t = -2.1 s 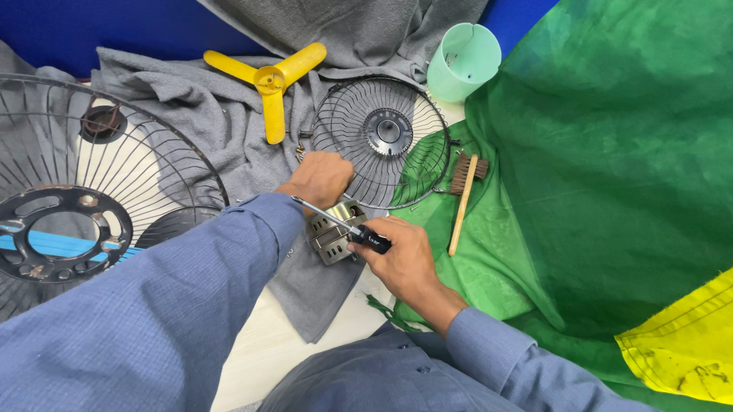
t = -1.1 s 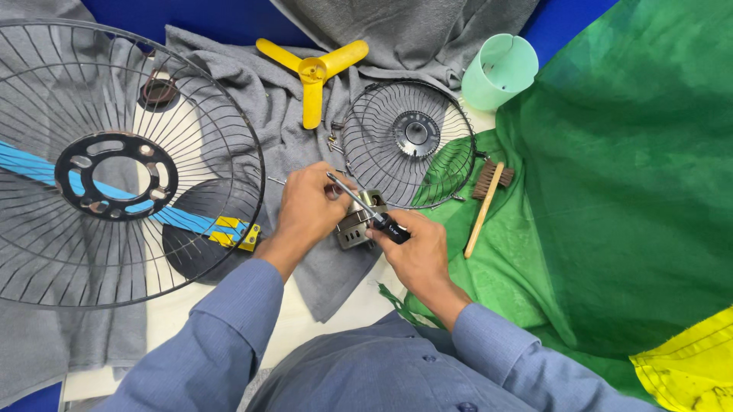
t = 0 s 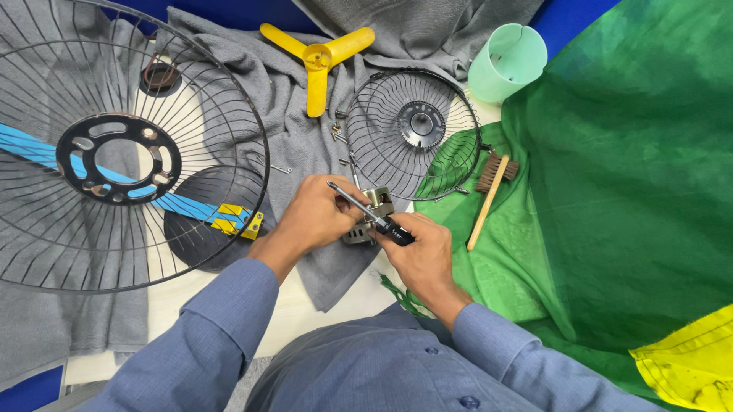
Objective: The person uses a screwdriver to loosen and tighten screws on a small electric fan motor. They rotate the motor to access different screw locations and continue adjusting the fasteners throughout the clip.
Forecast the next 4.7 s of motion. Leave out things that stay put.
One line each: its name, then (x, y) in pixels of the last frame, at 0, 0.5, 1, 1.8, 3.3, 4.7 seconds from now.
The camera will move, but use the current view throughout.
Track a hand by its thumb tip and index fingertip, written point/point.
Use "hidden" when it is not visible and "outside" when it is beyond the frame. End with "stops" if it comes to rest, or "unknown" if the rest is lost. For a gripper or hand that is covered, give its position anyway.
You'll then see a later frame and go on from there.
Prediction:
left hand: (358, 212)/(365, 202) (368, 215)/(363, 206) (364, 209)/(370, 203) (366, 207)/(366, 199) (372, 204)/(382, 187) (366, 215)/(373, 200)

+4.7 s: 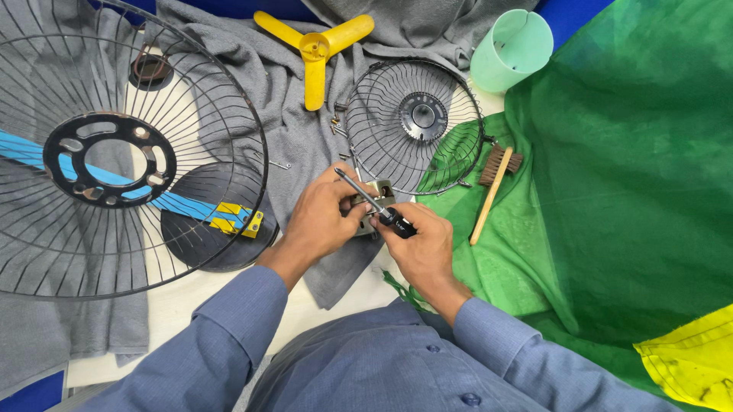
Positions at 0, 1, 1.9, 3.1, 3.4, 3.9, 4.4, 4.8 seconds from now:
black-handled screwdriver: (380, 209) (379, 209) (378, 209) (379, 192) (384, 178) (417, 203) (426, 225) (424, 228)
small metal fan motor: (369, 207) (366, 208) (369, 205) (367, 196) (365, 192) stops
left hand: (364, 209)/(371, 194) (360, 197)/(366, 191) (362, 199)/(363, 195) (363, 199)/(363, 182) (364, 191)/(360, 173) (364, 177)/(361, 162) stops
right hand: (374, 221)/(383, 211) (375, 222)/(381, 211) (378, 221)/(379, 210) (374, 201)/(383, 193) (375, 194)/(391, 188) (421, 207)/(411, 217) (429, 245)/(427, 228) (429, 249)/(431, 228)

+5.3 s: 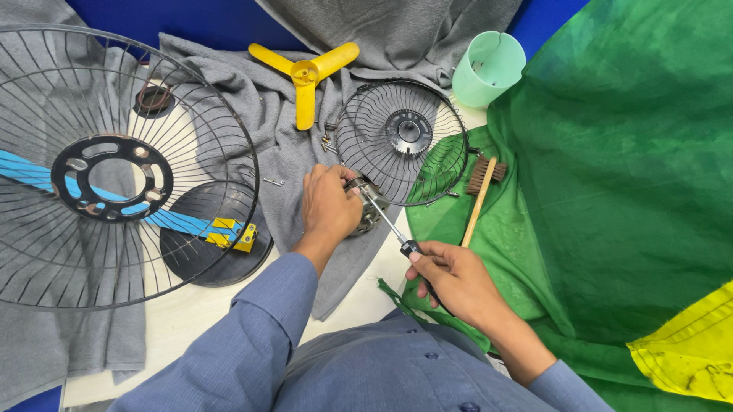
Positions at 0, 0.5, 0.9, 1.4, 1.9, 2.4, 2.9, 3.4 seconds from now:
black-handled screwdriver: (408, 246) (408, 243) (409, 242) (409, 242) (408, 245) (408, 241) (414, 237) (423, 229)
right hand: (413, 258)/(406, 252) (414, 277)/(414, 242) (419, 274)/(418, 241) (422, 265)/(427, 253) (424, 258)/(421, 262) (419, 255)/(414, 266) (424, 255)/(427, 256) (442, 259)/(450, 242)

